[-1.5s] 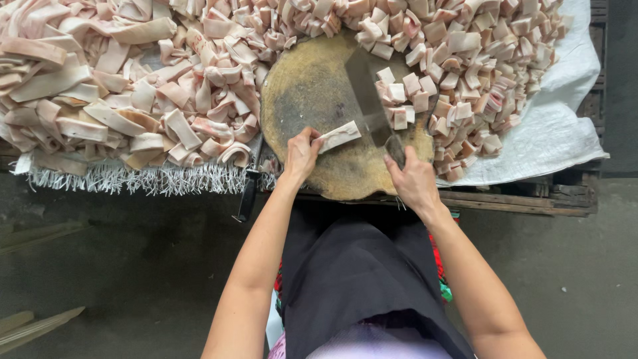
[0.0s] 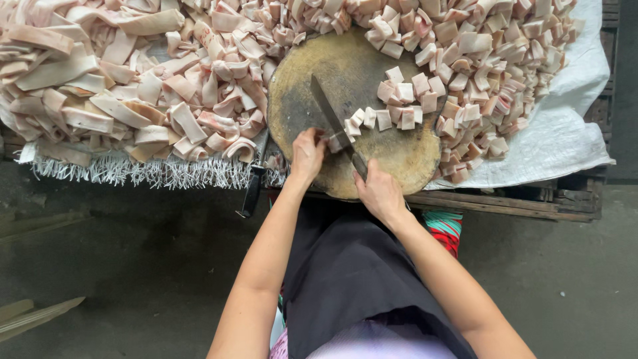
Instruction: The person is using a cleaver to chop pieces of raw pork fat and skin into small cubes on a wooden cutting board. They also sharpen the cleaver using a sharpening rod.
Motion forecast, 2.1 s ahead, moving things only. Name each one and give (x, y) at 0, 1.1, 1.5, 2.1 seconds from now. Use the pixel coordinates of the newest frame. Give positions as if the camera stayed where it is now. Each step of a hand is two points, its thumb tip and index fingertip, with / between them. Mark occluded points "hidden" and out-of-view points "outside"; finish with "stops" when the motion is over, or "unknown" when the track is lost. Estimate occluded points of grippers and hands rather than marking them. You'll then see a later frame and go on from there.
cleaver: (335, 124) (395, 132) (394, 128) (392, 122)
bunch of pork skin strips: hidden hidden (209, 93) (321, 98)
left hand: (325, 140)/(321, 133) (232, 84)/(222, 61) (212, 83)/(210, 89) (301, 102)/(312, 96)
right hand: (354, 168)/(370, 162) (403, 180)/(420, 181) (401, 177)/(417, 176) (399, 173)/(416, 171)

